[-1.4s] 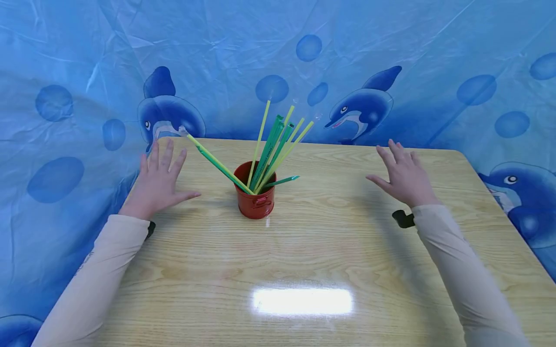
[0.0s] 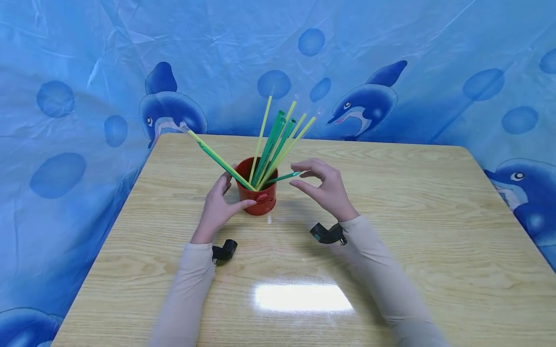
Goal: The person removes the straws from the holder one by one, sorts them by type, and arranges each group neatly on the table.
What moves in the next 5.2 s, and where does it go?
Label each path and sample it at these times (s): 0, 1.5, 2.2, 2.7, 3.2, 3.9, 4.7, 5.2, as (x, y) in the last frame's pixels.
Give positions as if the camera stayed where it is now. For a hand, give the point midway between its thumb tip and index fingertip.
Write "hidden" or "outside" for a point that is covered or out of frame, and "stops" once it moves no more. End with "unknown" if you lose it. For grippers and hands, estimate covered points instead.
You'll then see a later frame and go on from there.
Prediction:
green wrapped straw: (282, 177) (281, 178) (292, 171) (302, 167) (317, 160) (314, 179) (301, 200) (295, 204)
right hand: (296, 175) (284, 180) (301, 170) (315, 163) (336, 152) (328, 165) (307, 182) (298, 186)

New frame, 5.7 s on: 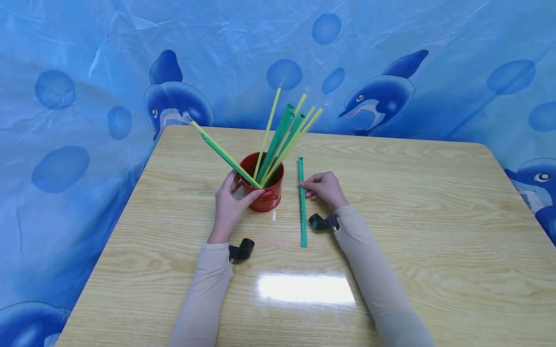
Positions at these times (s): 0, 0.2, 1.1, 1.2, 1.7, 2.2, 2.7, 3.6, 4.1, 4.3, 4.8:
right hand: (305, 185) (306, 185) (310, 185) (311, 184) (302, 179) (291, 176) (271, 174) (243, 168) (241, 172) stops

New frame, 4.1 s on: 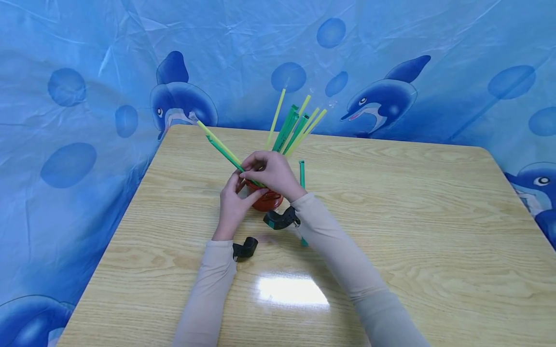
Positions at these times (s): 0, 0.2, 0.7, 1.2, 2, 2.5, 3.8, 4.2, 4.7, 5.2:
green wrapped straw: (237, 167) (237, 167) (239, 166) (243, 161) (252, 157) (264, 149) (302, 134) (310, 139) (317, 148) (324, 157)
right hand: (245, 172) (245, 173) (247, 173) (250, 168) (258, 160) (270, 154) (306, 140) (313, 144) (322, 149) (329, 157)

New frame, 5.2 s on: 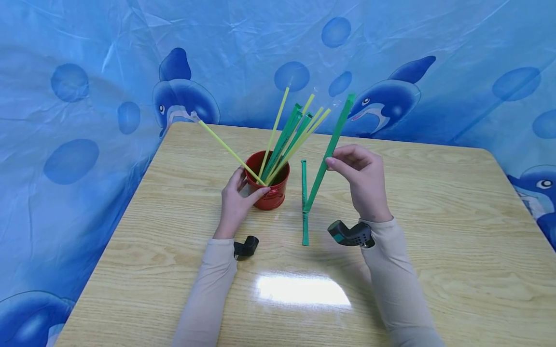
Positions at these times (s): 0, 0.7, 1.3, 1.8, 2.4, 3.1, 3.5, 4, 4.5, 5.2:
green wrapped straw: hidden hidden (319, 188) (317, 198) (323, 200) (321, 202) (321, 202) (319, 202) stops
right hand: (333, 157) (334, 172) (329, 179) (323, 185) (319, 188) (317, 189) (317, 189) (317, 190) (321, 184) (318, 160)

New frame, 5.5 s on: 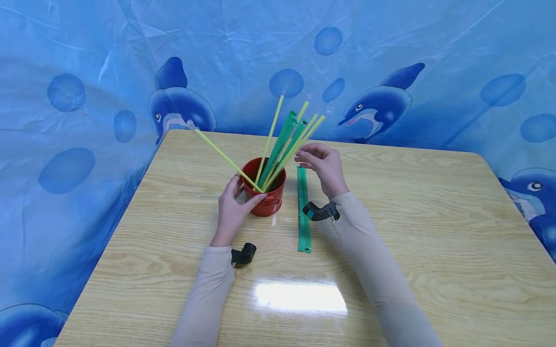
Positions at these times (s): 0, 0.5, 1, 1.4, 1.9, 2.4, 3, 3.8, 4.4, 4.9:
green wrapped straw: (286, 154) (286, 154) (288, 154) (293, 151) (306, 141) (321, 133) (342, 128) (357, 135) (358, 149) (350, 162)
right hand: (303, 151) (297, 149) (295, 146) (301, 142) (319, 131) (339, 120) (368, 112) (383, 118) (382, 127) (367, 136)

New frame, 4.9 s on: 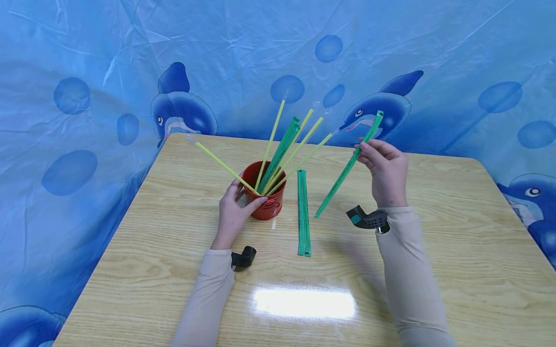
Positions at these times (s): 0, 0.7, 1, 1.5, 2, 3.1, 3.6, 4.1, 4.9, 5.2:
green wrapped straw: (349, 166) (331, 192) (326, 200) (323, 204) (320, 204) (314, 210) (312, 212) stops
right hand: (366, 141) (338, 164) (333, 172) (328, 175) (326, 176) (318, 185) stops

